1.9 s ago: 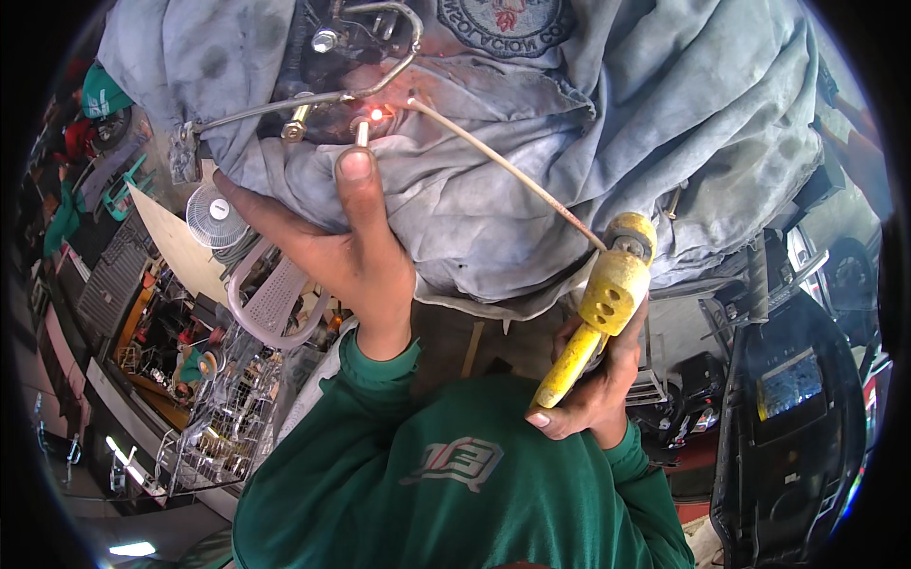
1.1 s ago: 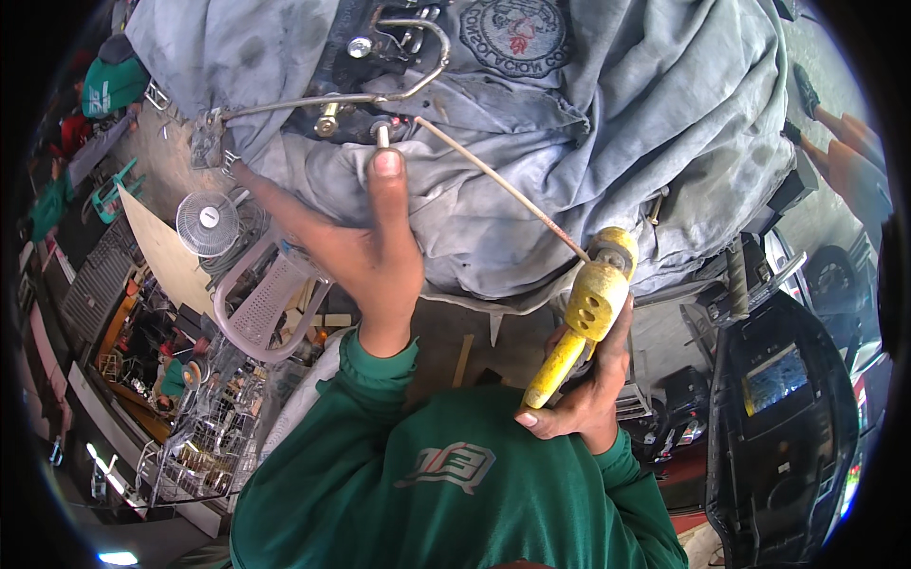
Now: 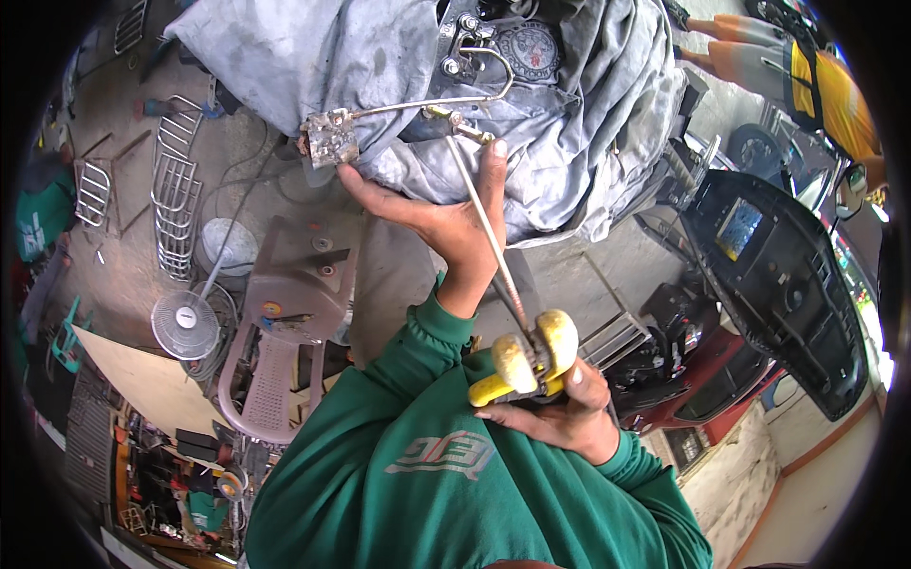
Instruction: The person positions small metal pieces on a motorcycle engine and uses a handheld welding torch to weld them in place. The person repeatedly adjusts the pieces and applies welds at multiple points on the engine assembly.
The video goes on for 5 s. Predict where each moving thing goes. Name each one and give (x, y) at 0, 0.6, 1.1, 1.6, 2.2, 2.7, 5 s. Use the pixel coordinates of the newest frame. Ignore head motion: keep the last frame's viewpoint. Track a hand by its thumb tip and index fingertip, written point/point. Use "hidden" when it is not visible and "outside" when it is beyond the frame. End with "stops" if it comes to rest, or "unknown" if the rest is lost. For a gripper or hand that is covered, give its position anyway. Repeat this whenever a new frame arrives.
yellow welding electrode holder with rod: (534, 367) (448, 396) (355, 356) (351, 310) (352, 298) (374, 313) (445, 299)
left hand: (497, 155)/(347, 171) (516, 129)/(517, 103) (514, 151)/(524, 142) (518, 164)/(527, 159) (521, 156)/(525, 154) (524, 146)/(523, 147) unknown
right hand: (484, 414)/(569, 362) (440, 432)/(471, 405) (342, 391)/(379, 365) (329, 363)/(369, 325) (323, 355)/(375, 320) (323, 363)/(386, 330) (391, 345)/(458, 322)

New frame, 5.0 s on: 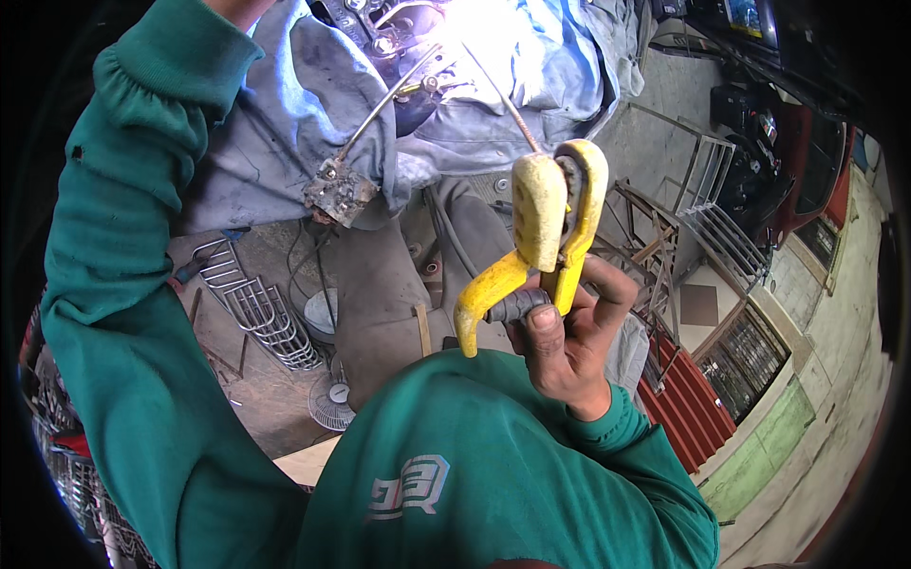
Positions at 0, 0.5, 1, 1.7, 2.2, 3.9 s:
yellow welding electrode holder with rod: (547, 245) (547, 303) (491, 309) (476, 289) (475, 283) (592, 376)
right hand: (525, 317)/(571, 257) (513, 356)/(574, 308) (484, 353)/(531, 311) (469, 344)/(518, 301) (468, 346)/(516, 305) (540, 409)/(578, 357)

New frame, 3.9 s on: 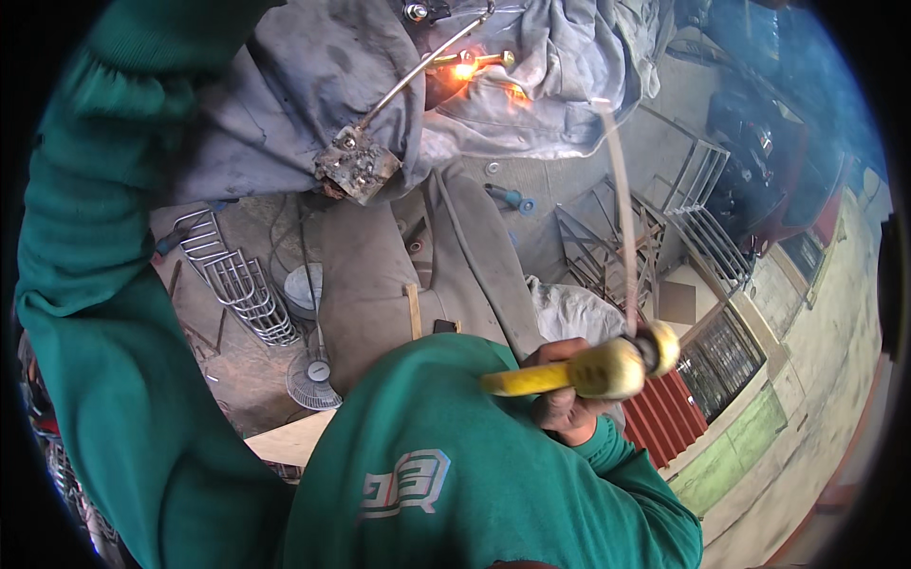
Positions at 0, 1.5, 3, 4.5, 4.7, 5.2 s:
yellow welding electrode holder with rod: (591, 371) (652, 332) outside hidden (654, 6) (654, 6)
left hand: (535, 2)/outside (503, 34)/(497, 27) outside (575, 169)/(546, 156) (576, 166)/(547, 153) (569, 155)/(540, 144)
right hand: (538, 402)/(577, 351) (602, 370)/(680, 337) (656, 32)/outside outside outside outside

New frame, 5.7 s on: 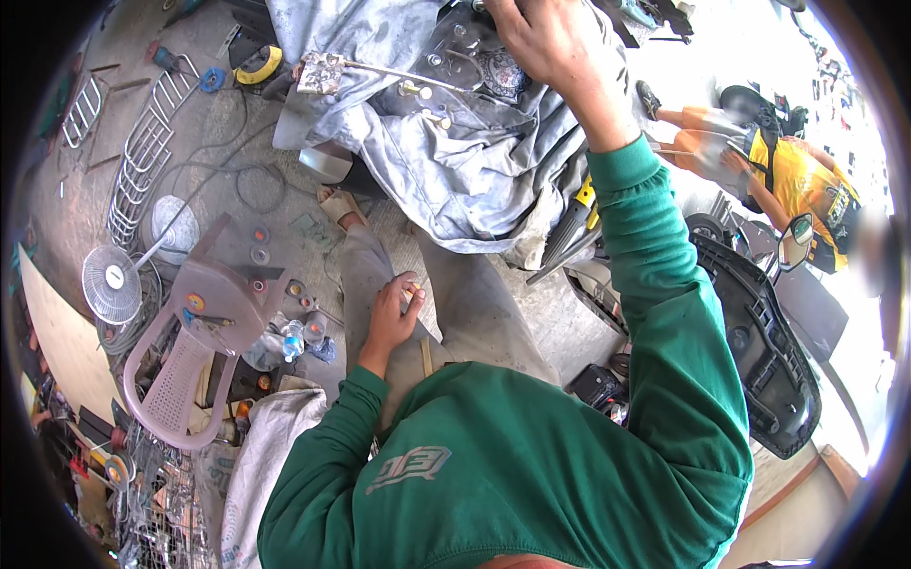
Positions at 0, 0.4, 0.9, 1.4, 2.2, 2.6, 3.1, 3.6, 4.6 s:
yellow welding electrode holder with rod: (584, 202) (584, 202) (584, 202) hidden hidden (597, 184) (461, 250) (421, 159) (437, 140)
left hand: (421, 295)/(413, 276) (419, 296)/(412, 277) (412, 293)/(406, 277) (399, 291)/(396, 277) (449, 13)/outside (475, 2)/(503, 1) outside outside outside
right hand: outside/(521, 25) outside/(521, 9) outside/(515, 20) outside/(522, 27) (608, 141)/(612, 157) (566, 210)/(588, 205) (488, 308)/(513, 269) (432, 253)/(483, 203) (446, 233)/(494, 187)

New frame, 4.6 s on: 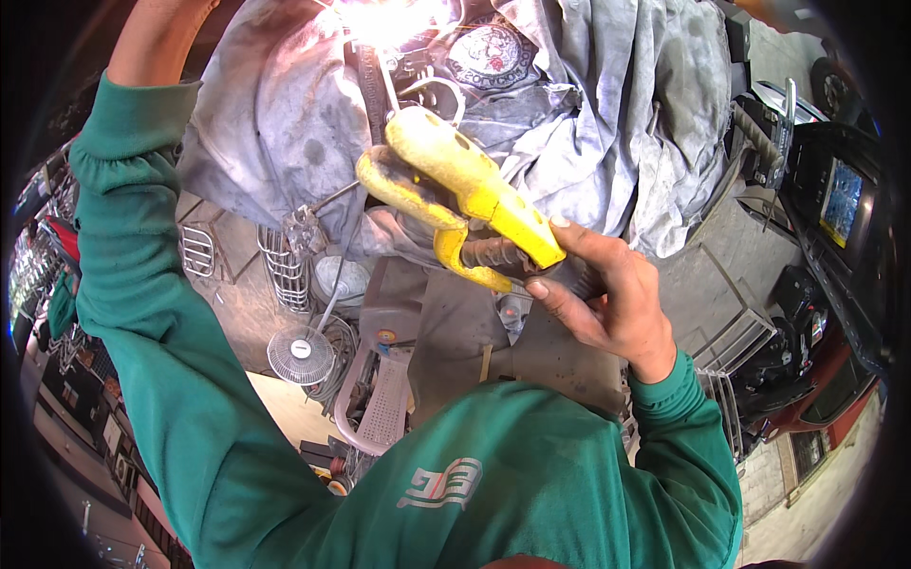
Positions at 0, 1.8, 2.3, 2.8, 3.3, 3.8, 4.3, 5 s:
yellow welding electrode holder with rod: (467, 196) (474, 195) (477, 194) (575, 197) (528, 145) (519, 143) (522, 140) (513, 139)
small silver metal bolt: hidden hidden hidden (424, 1) outside outside outside hidden
right hand: (530, 289)/(556, 224) (534, 279)/(562, 217) (541, 280)/(565, 215) (579, 297)/(605, 221) (562, 247)/(575, 186) (556, 240)/(568, 178) (566, 238)/(576, 176) (559, 237)/(570, 173)

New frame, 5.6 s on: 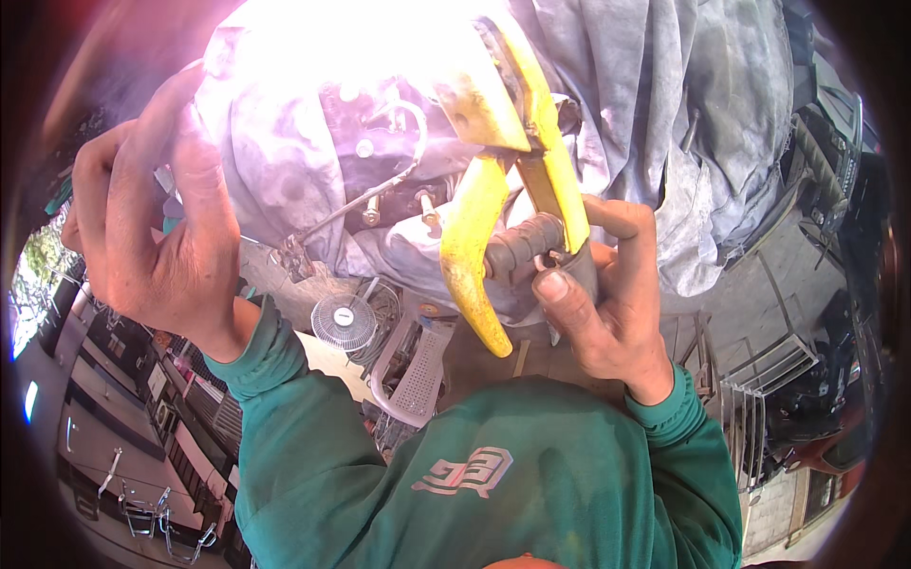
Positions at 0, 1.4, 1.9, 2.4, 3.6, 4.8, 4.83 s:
yellow welding electrode holder with rod: (505, 159) (509, 165) (643, 212) (687, 216) (830, 317) (813, 389) (813, 392)
small silver metal bolt: hidden hidden (334, 23) (354, 21) (349, 31) hidden hidden
left hand: (177, 118)/(186, 83) (201, 117)/(202, 84) (308, 50)/(288, 24) (325, 33)/(315, 12) (680, 170)/(683, 155) (679, 127)/(672, 99) (681, 129)/(672, 101)
right hand: (536, 281)/(568, 202) (540, 281)/(563, 206) (609, 338)/(647, 245) (647, 335)/(684, 255) (792, 386)/(810, 336) (764, 440)/(786, 401) (765, 443)/(787, 403)

